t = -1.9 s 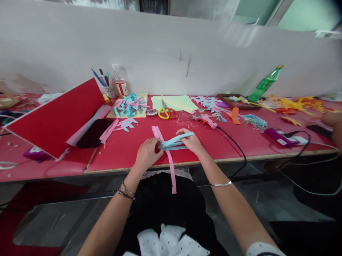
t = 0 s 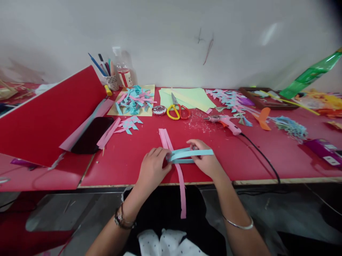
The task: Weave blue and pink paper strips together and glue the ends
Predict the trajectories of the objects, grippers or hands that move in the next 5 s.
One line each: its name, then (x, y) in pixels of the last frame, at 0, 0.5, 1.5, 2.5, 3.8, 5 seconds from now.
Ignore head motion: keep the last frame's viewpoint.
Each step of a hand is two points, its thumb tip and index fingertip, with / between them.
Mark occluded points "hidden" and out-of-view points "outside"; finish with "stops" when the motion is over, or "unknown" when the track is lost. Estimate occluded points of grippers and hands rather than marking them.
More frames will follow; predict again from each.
long pink paper strip: (180, 171) (180, 171) (180, 171) (177, 171) (162, 116) (160, 118)
left hand: (168, 162)/(170, 157) (169, 164)/(171, 156) (168, 162)/(171, 156) (168, 162)/(171, 155) (168, 166)/(172, 156) (167, 189)/(172, 163)
right hand: (193, 153)/(187, 145) (193, 153)/(189, 152) (193, 152)/(187, 150) (180, 168)/(173, 168) (178, 118)/(167, 111) (186, 153)/(191, 160)

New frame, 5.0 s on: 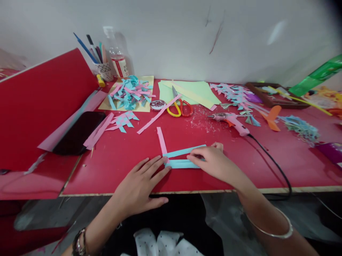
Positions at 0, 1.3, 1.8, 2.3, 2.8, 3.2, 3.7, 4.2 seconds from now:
right hand: (188, 156)/(192, 164) (186, 153)/(187, 158) (186, 171)/(181, 165) (181, 175)/(177, 165) (183, 167)/(177, 164) (178, 159)/(176, 160) (179, 162)/(174, 160) (181, 162)/(177, 159)

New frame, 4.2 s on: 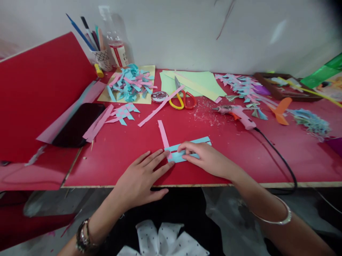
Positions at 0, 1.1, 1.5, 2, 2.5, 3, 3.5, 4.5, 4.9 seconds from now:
right hand: (183, 155)/(179, 153) (183, 152)/(182, 154) (177, 159)/(173, 153) (181, 152)/(175, 150) (196, 157)/(191, 153) (197, 159)/(192, 155) (191, 148)/(184, 147) (181, 151)/(186, 156) (182, 152)/(187, 158)

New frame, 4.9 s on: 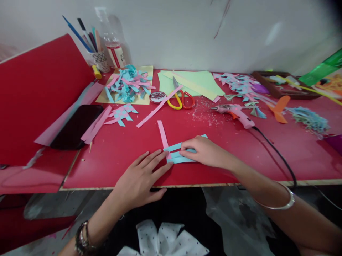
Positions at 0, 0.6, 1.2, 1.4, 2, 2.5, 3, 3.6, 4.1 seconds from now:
right hand: (181, 153)/(186, 158) (183, 151)/(189, 158) (179, 148)/(173, 142) (178, 149)/(176, 148) (174, 152)/(171, 146) (177, 147)/(172, 147) (175, 147)/(172, 146) (176, 149)/(175, 150) (176, 149)/(173, 149)

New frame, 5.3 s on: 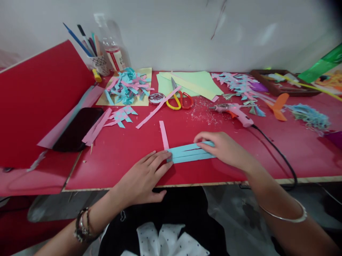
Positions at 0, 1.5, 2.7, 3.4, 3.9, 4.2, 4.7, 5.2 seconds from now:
blue and pink paper strip weave: (185, 153) (178, 155) (178, 152) (174, 154) stops
left hand: (163, 190)/(172, 165) (179, 165)/(171, 161) (168, 153)/(169, 155) stops
right hand: (198, 144)/(195, 145) (184, 156)/(177, 151) (190, 147)/(181, 149) (174, 157)/(164, 147) (189, 148)/(184, 146) (189, 147)/(185, 148) (189, 145)/(186, 147) (185, 142)/(181, 143)

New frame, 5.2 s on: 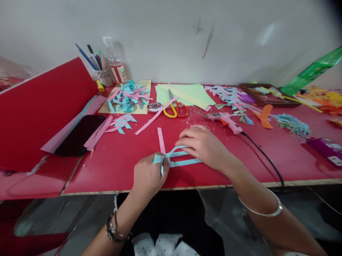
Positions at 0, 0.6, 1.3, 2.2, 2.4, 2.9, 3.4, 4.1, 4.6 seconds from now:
blue and pink paper strip weave: (171, 156) (161, 160) (167, 158) (164, 158) (165, 158) (163, 158) (163, 158) (182, 154) (181, 157)
long pink paper strip: (156, 116) (156, 116) (156, 116) (163, 119) (190, 137) (178, 169) (181, 173) (177, 176) (175, 176)
left hand: (164, 158)/(163, 161) (164, 158)/(163, 160) (163, 158)/(164, 161) (162, 158)/(164, 160) (163, 157)/(163, 162) (164, 157)/(164, 163) (163, 157)/(162, 166) (166, 172)/(169, 164) (160, 179)/(170, 163)
right hand: (180, 147)/(177, 148) (163, 156)/(160, 152) (167, 133)/(161, 136) (169, 107)/(166, 107) (181, 133)/(180, 131) (180, 170)/(176, 173) (179, 170)/(173, 172) (177, 172)/(171, 171) (176, 173)/(172, 173)

